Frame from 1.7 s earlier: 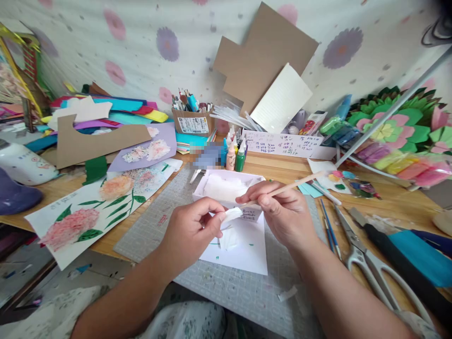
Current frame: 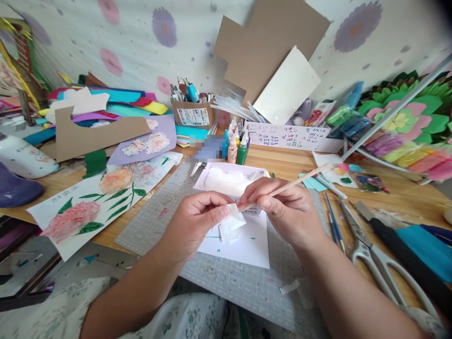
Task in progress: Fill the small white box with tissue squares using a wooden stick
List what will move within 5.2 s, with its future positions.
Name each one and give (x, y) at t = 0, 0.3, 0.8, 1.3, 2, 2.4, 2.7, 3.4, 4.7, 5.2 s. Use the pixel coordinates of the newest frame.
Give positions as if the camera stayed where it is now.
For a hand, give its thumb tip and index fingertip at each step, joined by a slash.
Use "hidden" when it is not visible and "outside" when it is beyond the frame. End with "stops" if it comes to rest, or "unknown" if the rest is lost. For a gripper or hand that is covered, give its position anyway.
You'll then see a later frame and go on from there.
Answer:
wooden stick: (284, 188) (285, 186) (296, 182) (286, 187) (283, 183) (303, 167) (299, 171) (301, 176) (291, 181) (304, 169)
white tissue squares: (232, 218) (232, 214) (237, 188) (241, 184) (239, 185) (252, 177) (246, 185) (239, 190) (241, 184) (247, 180)
left hand: (231, 208)/(230, 214) (235, 217)/(232, 210) (239, 198)/(237, 181) (239, 185)/(235, 183) (239, 186)/(233, 185) (216, 180)/(218, 180) (232, 177)/(230, 164) (245, 184)/(243, 196) (237, 183)/(234, 191) (219, 170)/(220, 170)
right hand: (257, 201)/(253, 205) (252, 199)/(248, 206) (262, 191)/(261, 195) (252, 191)/(248, 193) (252, 187)/(248, 187) (276, 167)/(275, 171) (272, 173)/(269, 176) (274, 182)/(271, 181) (257, 183)/(254, 185) (277, 169)/(276, 173)

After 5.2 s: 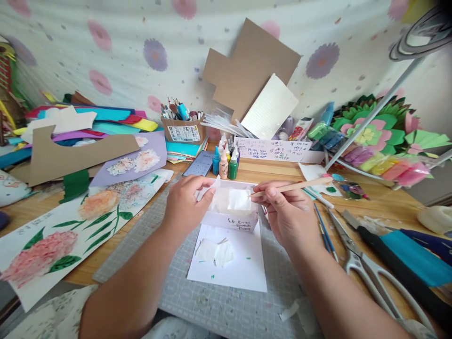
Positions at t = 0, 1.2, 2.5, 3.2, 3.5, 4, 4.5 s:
wooden stick: (292, 187) (286, 195) (286, 195) (290, 188) (283, 196) (286, 190) (293, 187)
white tissue squares: (239, 200) (231, 208) (237, 204) (224, 200) (232, 200) (237, 201) (247, 199)
left hand: (211, 188)/(213, 188) (237, 209)/(232, 199) (232, 206)/(233, 210) (219, 195)/(219, 201) (228, 198)/(228, 204) (224, 197)/(224, 203) (220, 192)/(219, 186)
right hand: (267, 188)/(267, 192) (259, 199)/(257, 199) (259, 200)/(256, 201) (267, 189)/(265, 192) (253, 199)/(250, 200) (260, 191)/(259, 196) (265, 186)/(262, 190)

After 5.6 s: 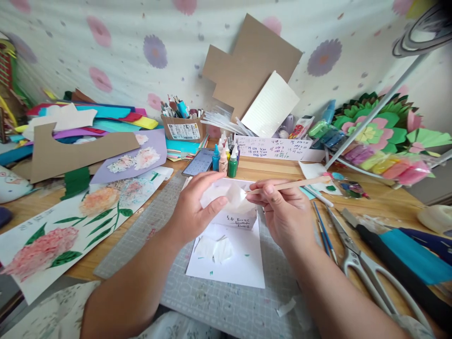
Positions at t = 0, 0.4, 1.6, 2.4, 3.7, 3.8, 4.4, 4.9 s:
wooden stick: (290, 186) (282, 195) (288, 200) (284, 198) (283, 195) (285, 195) (275, 189) (271, 193)
white tissue squares: (236, 195) (227, 209) (228, 206) (227, 204) (228, 209) (228, 207) (225, 194) (230, 201)
left hand: (227, 197)/(227, 176) (234, 201)/(230, 204) (235, 201)/(230, 197) (236, 201)/(228, 198) (236, 204)/(233, 210) (235, 201)/(233, 211) (234, 196)/(234, 208) (223, 210)/(221, 207)
right hand: (265, 185)/(261, 189) (260, 200)/(256, 199) (255, 203)/(252, 201) (253, 204)/(249, 202) (259, 199)/(255, 197) (259, 200)/(255, 197) (252, 197)/(248, 198) (253, 196)/(249, 198)

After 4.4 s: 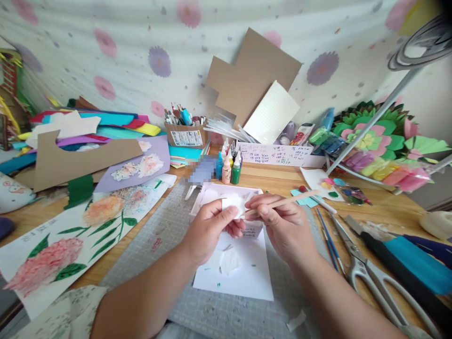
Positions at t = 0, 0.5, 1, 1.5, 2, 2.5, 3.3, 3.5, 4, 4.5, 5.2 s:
wooden stick: (284, 202) (280, 205) (281, 205) (282, 204) (283, 205) (292, 195) (290, 210) (294, 213) (296, 212) stops
white tissue squares: (234, 206) (239, 213) (241, 210) (241, 209) (241, 208) (222, 196) (236, 210) stops
left hand: (243, 208)/(242, 220) (232, 222)/(231, 221) (241, 218)/(240, 223) (236, 214)/(240, 218) (237, 215)/(239, 219) (209, 193)/(211, 198) (245, 220)/(241, 205) (243, 218)/(235, 225) (244, 215)/(238, 225) stops
right hand: (261, 210)/(257, 210) (262, 208)/(258, 210) (261, 210)/(256, 210) (263, 207)/(257, 211) (258, 210)/(253, 216) (271, 195)/(268, 200) (266, 219)/(260, 217) (273, 218)/(267, 215) (272, 217)/(269, 214) (268, 218)/(265, 217) (269, 217)/(266, 218)

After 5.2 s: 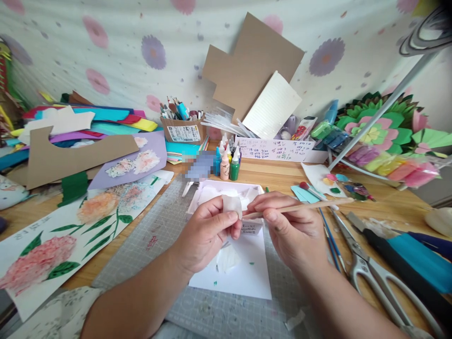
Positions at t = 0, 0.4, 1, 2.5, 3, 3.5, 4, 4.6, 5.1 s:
wooden stick: (297, 208) (291, 204) (291, 189) (295, 208) (296, 211) (297, 217) (300, 211) stops
white tissue squares: (232, 206) (233, 208) (206, 189) (229, 217) (230, 220) (229, 222) (229, 223) stops
left hand: (242, 213)/(233, 224) (223, 208)/(228, 213) (199, 185)/(198, 194) (242, 220)/(239, 233) (245, 222)/(240, 234) (244, 225)/(242, 230) (239, 218)/(238, 222) (241, 221)/(239, 228) (240, 221)/(238, 227)
right hand: (265, 214)/(262, 214) (266, 208)/(259, 208) (262, 191)/(261, 197) (267, 216)/(264, 212) (267, 218)/(266, 216) (254, 220)/(251, 217) (266, 217)/(265, 215) (266, 222)/(262, 217) (263, 221)/(259, 217)

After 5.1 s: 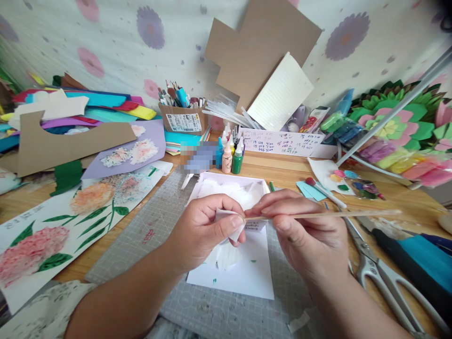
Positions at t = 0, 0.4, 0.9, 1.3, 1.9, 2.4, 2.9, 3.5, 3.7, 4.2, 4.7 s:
wooden stick: (321, 216) (321, 215) (311, 209) (312, 209) (308, 202) (293, 197) (288, 200) (318, 213) (329, 214) (320, 217) (321, 217)
white tissue squares: (231, 224) (233, 222) (234, 216) (232, 215) (198, 229) (180, 237) (181, 243) (233, 212) (240, 212) stops
left hand: (245, 219)/(241, 225) (245, 214)/(243, 222) (246, 210)/(238, 213) (247, 210)/(236, 212) (214, 183)/(215, 187) (177, 240)/(178, 232) (180, 242)/(185, 237) (237, 204)/(231, 207) stops
right hand: (272, 221)/(269, 217) (269, 219)/(265, 216) (265, 215)/(263, 216) (265, 216)/(267, 216) (262, 206)/(259, 212) (257, 202)/(254, 208) (255, 203)/(253, 211) (275, 217)/(272, 219) (276, 214)/(277, 215) (263, 216)/(260, 218) (263, 218)/(260, 219)

